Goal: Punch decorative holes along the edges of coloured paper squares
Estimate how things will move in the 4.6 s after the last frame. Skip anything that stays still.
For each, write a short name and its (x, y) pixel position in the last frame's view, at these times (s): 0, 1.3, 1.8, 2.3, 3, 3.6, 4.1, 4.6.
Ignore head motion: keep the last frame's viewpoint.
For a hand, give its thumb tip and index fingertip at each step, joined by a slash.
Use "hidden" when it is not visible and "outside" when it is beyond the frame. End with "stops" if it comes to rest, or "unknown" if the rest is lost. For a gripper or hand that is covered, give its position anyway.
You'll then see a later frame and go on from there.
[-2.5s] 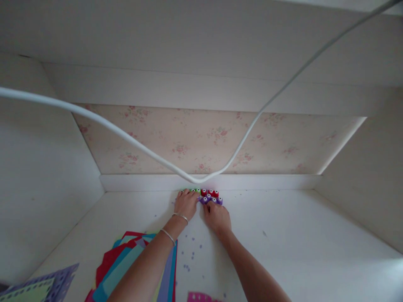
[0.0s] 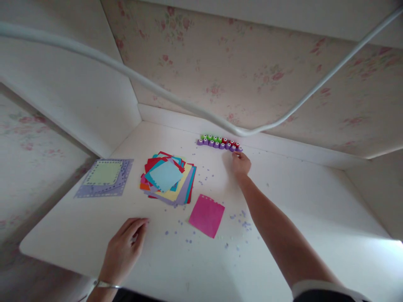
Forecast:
left hand: (145, 227)/(149, 223) (149, 235)/(154, 231) (144, 234)/(147, 228) (146, 233)/(136, 242) (145, 237)/(135, 247) (146, 240)/(135, 251) (147, 240)/(138, 251) (148, 241)/(139, 250)
right hand: (235, 154)/(234, 153) (297, 276)/(288, 292) (264, 266)/(266, 291) (246, 267)/(249, 283) (245, 267)/(248, 280) (241, 271)/(245, 287) stops

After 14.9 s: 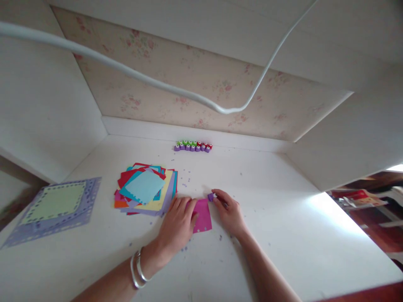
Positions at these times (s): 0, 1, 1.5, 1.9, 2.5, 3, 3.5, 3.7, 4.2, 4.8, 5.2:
pink paper square: (200, 216) (202, 220) (201, 226) (200, 228) (199, 227) (198, 224) (198, 225) (198, 225) (199, 224) (195, 211) (191, 209)
purple craft punch: (212, 197) (216, 197) (212, 200) (212, 202) (211, 204) (211, 204) (210, 205) (211, 205) (209, 208) (207, 213) (205, 218)
left hand: (195, 213)/(199, 201) (197, 209)/(198, 204) (198, 212)/(202, 203) (198, 213)/(203, 206) (198, 209)/(200, 202) (196, 203)/(196, 198) (195, 202)/(196, 199) (196, 202)/(197, 200) (196, 202)/(196, 197) (203, 229)/(209, 219) (197, 226)/(206, 217)
right hand: (215, 198)/(212, 191) (220, 197)/(216, 190) (217, 201)/(211, 195) (217, 202)/(210, 196) (214, 204)/(209, 197) (214, 205)/(208, 199) (214, 205)/(208, 199) (214, 205)/(208, 199) (212, 208)/(207, 201) (214, 211)/(208, 206) (216, 214)/(213, 210)

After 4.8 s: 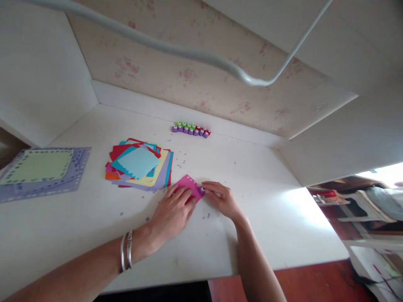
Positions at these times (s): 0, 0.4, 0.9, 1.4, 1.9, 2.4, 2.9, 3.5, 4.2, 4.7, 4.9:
purple craft punch: (201, 190) (203, 195) (201, 195) (200, 195) (201, 194) (205, 196) (220, 189) (239, 168) (240, 170) stops
left hand: (194, 207)/(199, 199) (188, 203)/(197, 197) (188, 205)/(196, 200) (190, 207)/(198, 201) (190, 207)/(199, 201) (190, 206)/(198, 200) (191, 204)/(197, 198) (191, 203)/(197, 196) (191, 203)/(198, 196) (190, 201)/(195, 194) (189, 199)/(192, 198)
right hand: (206, 191)/(200, 187) (207, 194)/(205, 192) (207, 194)/(204, 192) (204, 193)/(202, 192) (204, 193)/(205, 193) (207, 194)/(206, 193) (221, 193)/(217, 186) (243, 171)/(236, 167) (239, 170)/(234, 162) (208, 136)/(206, 130) (208, 139)/(206, 136)

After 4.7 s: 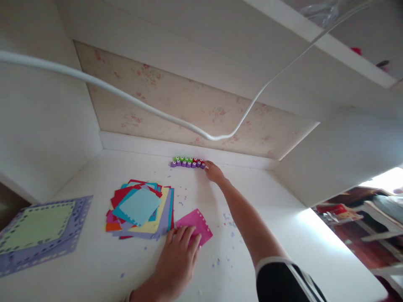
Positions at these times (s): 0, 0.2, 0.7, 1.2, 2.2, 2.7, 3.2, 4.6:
pink paper square: (195, 226) (194, 224) (196, 227) (202, 221) (196, 211) (196, 211) stops
purple craft punch: (203, 166) (206, 171) (220, 215) (221, 221) (213, 223) stops
left hand: (198, 246)/(202, 236) (195, 243)/(199, 242) (198, 244)/(199, 242) (196, 235)/(199, 230) (192, 218)/(189, 217) (192, 219)/(188, 220) (193, 221)/(190, 219) (194, 226)/(191, 222)
right hand: (206, 168)/(203, 162) (207, 171)/(204, 169) (224, 215)/(222, 209) (226, 223)/(222, 216) (218, 229)/(215, 220) (215, 231)/(213, 221) stops

